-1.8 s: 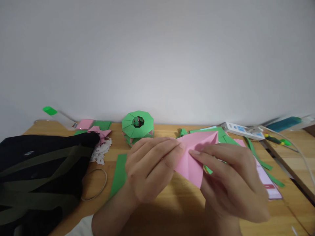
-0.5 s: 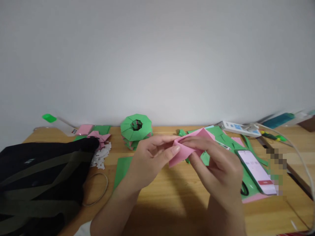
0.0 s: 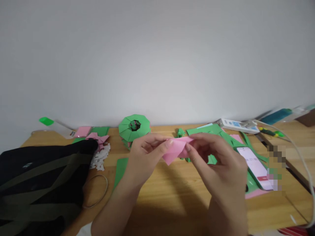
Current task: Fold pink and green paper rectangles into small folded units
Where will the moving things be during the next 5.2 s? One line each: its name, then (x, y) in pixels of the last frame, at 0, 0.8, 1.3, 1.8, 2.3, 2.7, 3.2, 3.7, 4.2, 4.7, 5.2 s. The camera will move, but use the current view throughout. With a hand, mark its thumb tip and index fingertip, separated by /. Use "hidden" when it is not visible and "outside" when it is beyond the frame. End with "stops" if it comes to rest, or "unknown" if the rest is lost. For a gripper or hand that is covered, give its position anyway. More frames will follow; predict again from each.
pink folded paper: (177, 148) (184, 159) (184, 161) (184, 163) (173, 164) (187, 129) (174, 136) (176, 147) (177, 156) (175, 157) (179, 158)
left hand: (174, 141)/(175, 141) (177, 145)/(180, 145) (175, 146)/(178, 147) (174, 146)/(177, 150) (170, 139)/(167, 143) (168, 141)/(175, 135) (171, 140)/(171, 133) (164, 148)/(177, 141) (169, 152)/(185, 145) (166, 151)/(181, 146) (170, 150)/(181, 142)
right hand: (189, 146)/(189, 138) (185, 148)/(180, 145) (186, 147)/(180, 148) (184, 149)/(183, 152) (182, 150)/(184, 159) (190, 136)/(192, 141) (183, 140)/(184, 140) (188, 142)/(183, 133) (185, 151)/(179, 148) (181, 159)/(178, 153) (182, 155)/(179, 150)

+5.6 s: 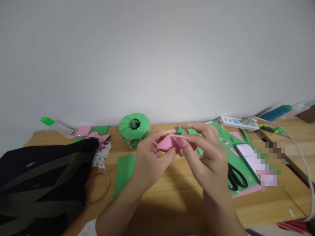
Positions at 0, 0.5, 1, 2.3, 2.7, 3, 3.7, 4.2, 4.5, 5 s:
pink folded paper: (171, 142) (173, 143) (172, 142) (180, 144) (179, 144) (177, 143) (177, 144) (176, 146) (175, 146) (175, 149)
left hand: (175, 146)/(178, 134) (174, 141)/(176, 134) (167, 142)/(179, 130) (171, 139)/(175, 134) (169, 137)/(172, 138) (165, 135)/(172, 133) (171, 135)/(175, 139) (168, 134)/(173, 138) (168, 136)/(175, 143) (173, 141)/(175, 148)
right hand: (182, 139)/(175, 140) (179, 141)/(177, 139) (174, 147)/(174, 142) (188, 144)/(184, 143) (186, 145)/(183, 143) (187, 141)/(184, 140) (190, 145)/(187, 131) (191, 148)/(186, 142) (186, 147)/(184, 142) (183, 148)/(184, 136)

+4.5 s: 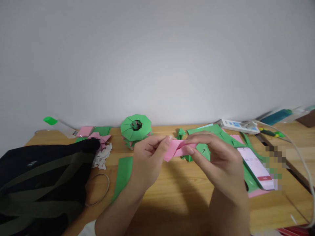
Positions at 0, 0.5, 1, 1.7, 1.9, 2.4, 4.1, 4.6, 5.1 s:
pink folded paper: (177, 148) (178, 151) (179, 150) (178, 148) (183, 154) (181, 169) (177, 168) (191, 179) (187, 200)
left hand: (171, 138)/(177, 144) (175, 143)/(177, 150) (176, 140)/(176, 152) (173, 140)/(174, 148) (175, 149)/(184, 151) (185, 163)/(190, 168) (184, 163)/(188, 170) (169, 142)/(176, 149) (186, 192)/(179, 192)
right hand: (188, 149)/(187, 144) (185, 150)/(186, 139) (184, 145)/(187, 152) (189, 149)/(190, 151) (198, 155)/(196, 156) (194, 165)/(184, 154) (185, 166)/(177, 151) (205, 177)/(202, 166) (199, 203)/(195, 190)

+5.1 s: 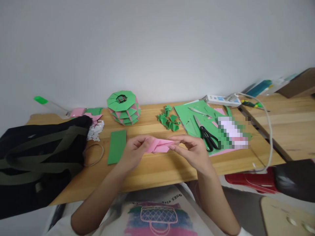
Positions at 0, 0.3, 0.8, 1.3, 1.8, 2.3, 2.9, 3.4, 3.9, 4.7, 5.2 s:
pink folded paper: (160, 146) (151, 156) (137, 156) (148, 161) (152, 155) (153, 151) (151, 146) (150, 147) (154, 149) (153, 144) (153, 144)
thin roll of white tape: (94, 155) (94, 155) (94, 155) (94, 155) (94, 155) (94, 155) (94, 155) (94, 155) (94, 155) (131, 156) (141, 177)
left hand: (157, 138)/(155, 143) (144, 151)/(147, 158) (126, 164)/(130, 157) (143, 166)/(148, 162) (149, 154)/(155, 154) (151, 149)/(155, 146) (149, 143)/(148, 145) (150, 140)/(149, 143) (149, 141)/(148, 147) (119, 176)/(120, 174) (141, 173)/(140, 163)
right hand: (169, 147)/(167, 139) (159, 162)/(155, 163) (132, 160)/(136, 154) (153, 168)/(152, 167) (160, 156)/(160, 157) (156, 150)/(155, 154) (151, 140)/(153, 146) (151, 140)/(152, 144) (150, 143)/(152, 146) (129, 164)/(122, 145) (141, 174)/(135, 167)

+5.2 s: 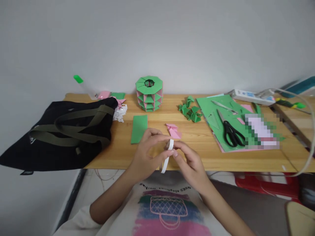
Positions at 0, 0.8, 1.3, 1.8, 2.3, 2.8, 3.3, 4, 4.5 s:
thin roll of white tape: (167, 156) (163, 145) (167, 138) (169, 133) (174, 131) (177, 148) (144, 139) (120, 132) (120, 132)
black-handled scissors: (229, 129) (229, 129) (233, 129) (236, 150) (217, 153) (219, 148) (234, 128) (232, 131) (232, 131)
small piece of white tape: hidden hidden hidden hidden hidden (193, 134) (184, 124) (174, 114) (180, 118)
left hand: (172, 150)/(173, 140) (168, 138)/(165, 130) (170, 132)/(170, 125) (174, 128)/(175, 121) (178, 128)/(185, 120) (181, 144)/(196, 142) unknown
right hand: (172, 151)/(165, 144) (207, 134)/(206, 134) (235, 134)/(239, 136) (243, 172)/(219, 159) (221, 163)/(224, 167) (225, 154)/(229, 160) (236, 133)/(240, 140) (194, 123)/(192, 125) (183, 120)/(182, 121)

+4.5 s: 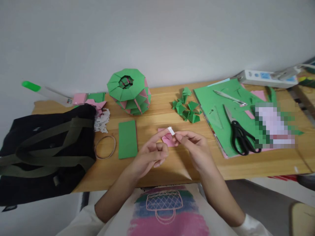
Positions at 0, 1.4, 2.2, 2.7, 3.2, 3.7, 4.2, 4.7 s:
small piece of white tape: (171, 131) (176, 150) (183, 126) (179, 127) (172, 131) (176, 125) (169, 138) (165, 138)
left hand: (169, 154)/(170, 130) (170, 172)/(174, 146) (162, 156)/(165, 145) (163, 160)/(164, 143) (164, 160)/(165, 144) (164, 157)/(167, 140) (164, 154)/(166, 141) (163, 152)/(166, 141)
right hand: (175, 135)/(174, 135) (181, 159)/(180, 157) (177, 143)/(182, 129) (174, 142)/(177, 130) (175, 145)/(171, 134) (174, 145)/(176, 129) (172, 140)/(173, 141) (166, 138)/(168, 139)

